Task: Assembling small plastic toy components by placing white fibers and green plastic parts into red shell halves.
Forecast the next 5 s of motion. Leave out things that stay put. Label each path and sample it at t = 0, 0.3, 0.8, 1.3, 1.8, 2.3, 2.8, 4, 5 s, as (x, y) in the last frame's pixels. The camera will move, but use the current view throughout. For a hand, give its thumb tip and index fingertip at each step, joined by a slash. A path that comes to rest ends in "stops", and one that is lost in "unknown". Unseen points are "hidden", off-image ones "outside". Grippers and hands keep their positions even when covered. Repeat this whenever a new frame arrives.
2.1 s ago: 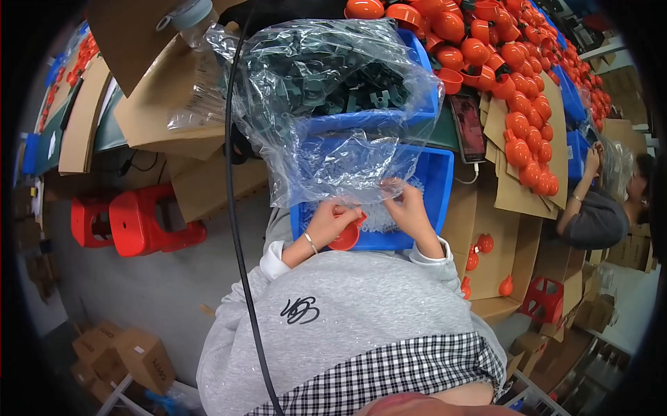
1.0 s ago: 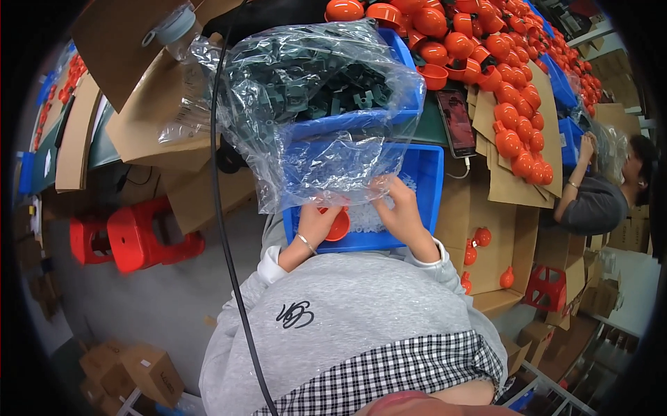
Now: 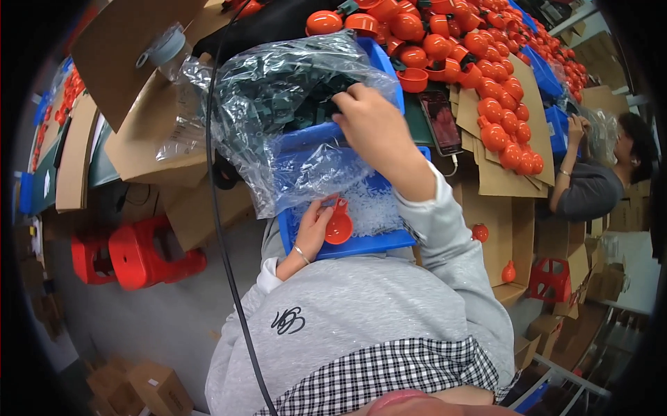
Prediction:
red plastic cup shell: (338, 227) (341, 225) (342, 222) (339, 230) (338, 230) (331, 234) (320, 225) hidden hidden
dark green plastic clip: hidden hidden (385, 196) (366, 201) (357, 209) (352, 224) (349, 225) hidden hidden
left hand: (331, 210)/(337, 198) (334, 210)/(340, 198) (337, 212)/(338, 200) (328, 209)/(345, 209) (325, 210)/(344, 213) (317, 213)/(335, 218) (339, 230)/(333, 213) (337, 222)/(342, 215) (341, 225)/(346, 218)
right hand: (339, 116)/(343, 109) (348, 104)/(338, 96) (390, 200)/(387, 189) (366, 213)/(361, 195) (362, 220)/(352, 200) (351, 238)/(338, 218) (348, 236)/(339, 217) (485, 212)/(487, 211) (472, 248)/(481, 244)

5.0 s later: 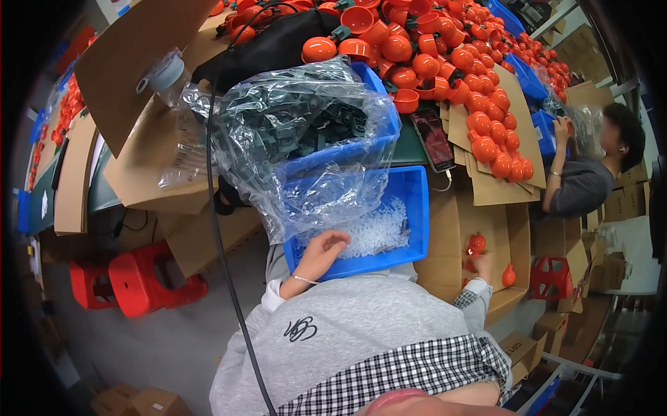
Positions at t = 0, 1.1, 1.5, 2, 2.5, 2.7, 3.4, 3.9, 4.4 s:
red plastic cup shell: (470, 264) (338, 269) (337, 266) (332, 254) (334, 255) (334, 256) (334, 257) (328, 256) (331, 261)
left hand: (344, 244)/(348, 238) (312, 253)/(342, 244) (318, 247)/(347, 243) (332, 233)/(337, 227) (332, 231)/(346, 235) (331, 232)/(345, 236) (337, 237)/(346, 242) (328, 235)/(331, 228) (340, 244)/(341, 241)
right hand: (471, 256)/(479, 252) (357, 235)/(358, 229) (363, 225)/(365, 222) (342, 255)/(341, 250) (351, 236)/(348, 231) (346, 239)/(342, 233) (344, 239)/(344, 231) (352, 225)/(347, 210) (358, 224)/(357, 212)

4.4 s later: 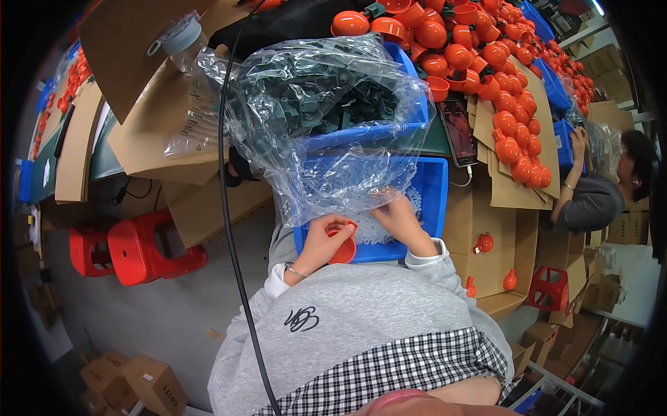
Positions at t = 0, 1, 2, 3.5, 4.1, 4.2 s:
red plastic cup shell: (343, 248) (351, 237) (349, 233) (346, 231) (338, 236) (337, 237)
left hand: (351, 229)/(352, 226) (347, 217)/(351, 209) (345, 221)/(351, 206) (345, 221)/(351, 206) (338, 224)/(348, 210) (336, 225)/(347, 211)
right hand: (372, 209)/(372, 197) (363, 219)/(360, 207) (343, 115)/(343, 102) (372, 108)/(370, 97) (412, 194)/(408, 164) (412, 203)/(407, 174)

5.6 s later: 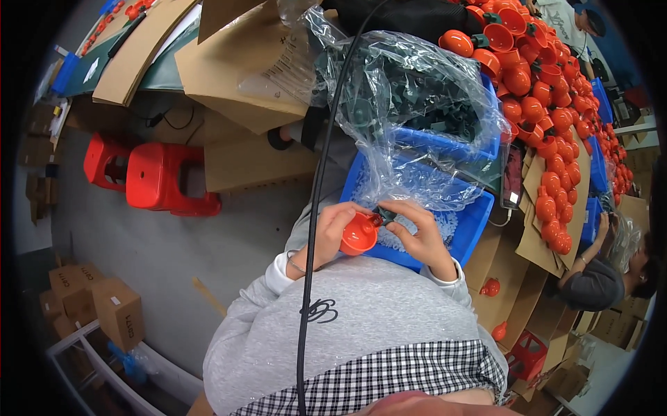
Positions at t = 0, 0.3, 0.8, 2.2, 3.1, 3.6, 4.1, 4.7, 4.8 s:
red plastic cup shell: (359, 233) (360, 232) (358, 238) (503, 149) hidden hidden hidden hidden hidden
red plastic cup shell: hidden hidden hidden hidden hidden (488, 285) (502, 275) (501, 273) (516, 277)
dark green plastic clip: (385, 215) (385, 215) (383, 229) hidden hidden hidden hidden hidden hidden
blue bin of small white parts: (414, 214) (414, 214) (414, 214) (413, 221) (379, 213) (387, 212) (393, 214) stops
left hand: (351, 211)/(371, 216) (352, 211)/(371, 216) (349, 211)/(366, 215) (355, 213)/(337, 176) (316, 222)/(319, 205) (319, 207)/(313, 179) (379, 222)/(382, 220) (378, 217)/(382, 216) (372, 215)/(376, 211)
right hand: (389, 228)/(383, 204) (390, 227)/(383, 205) (384, 239)/(374, 217) (514, 182)/(521, 161) (493, 265)/(495, 268) (480, 285)/(485, 288) (495, 270)/(508, 274) (497, 270)/(509, 264) (511, 272)/(523, 270)

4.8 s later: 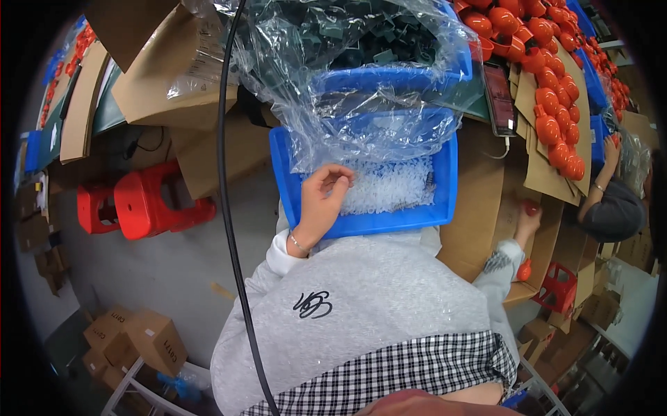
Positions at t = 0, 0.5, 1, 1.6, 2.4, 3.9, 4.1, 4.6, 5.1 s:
red plastic cup shell: (530, 208) (363, 216) (339, 206) (352, 210) (345, 212) (342, 206) stops
left hand: (345, 179)/(349, 174) (359, 190)/(375, 181) (326, 178)/(349, 177) (345, 184)/(354, 180) (338, 185)/(346, 180) (338, 187)/(341, 179) stops
right hand: (524, 204)/(537, 200) (380, 213)/(366, 200) (387, 186)/(389, 181) (366, 188)/(369, 181) (362, 189)/(364, 174) (353, 210)/(355, 211) (355, 211)/(355, 209) (360, 186)/(362, 181) (356, 190)/(357, 183)

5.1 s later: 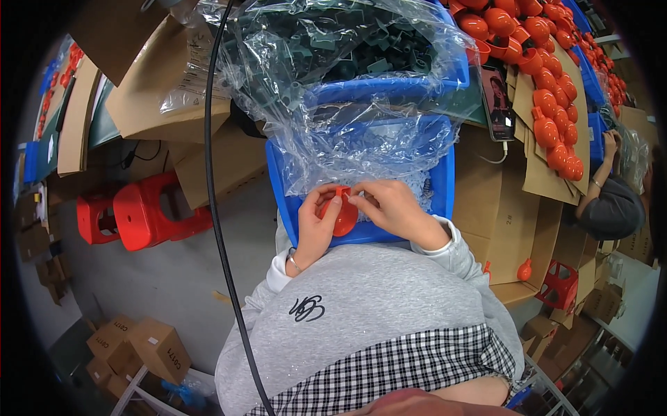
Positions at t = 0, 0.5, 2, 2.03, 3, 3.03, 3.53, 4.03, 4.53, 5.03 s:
dark green plastic clip: hidden hidden hidden hidden (437, 111) (451, 146) (400, 181) (391, 181) (372, 190) (369, 194)
left hand: (339, 199)/(339, 186) (339, 199)/(342, 189) (340, 202)/(340, 186) (340, 202)/(341, 186) (335, 198)/(347, 179) (334, 198)/(347, 179) (336, 198)/(348, 184) (333, 198)/(355, 193) stops
right hand: (354, 201)/(355, 194) (352, 199)/(354, 193) (358, 198)/(355, 189) (357, 198)/(355, 188) (463, 105)/(441, 96) (487, 131)/(456, 118) (409, 167)/(390, 167) (388, 188)/(375, 173) (376, 202)/(362, 179) (374, 204)/(361, 183)

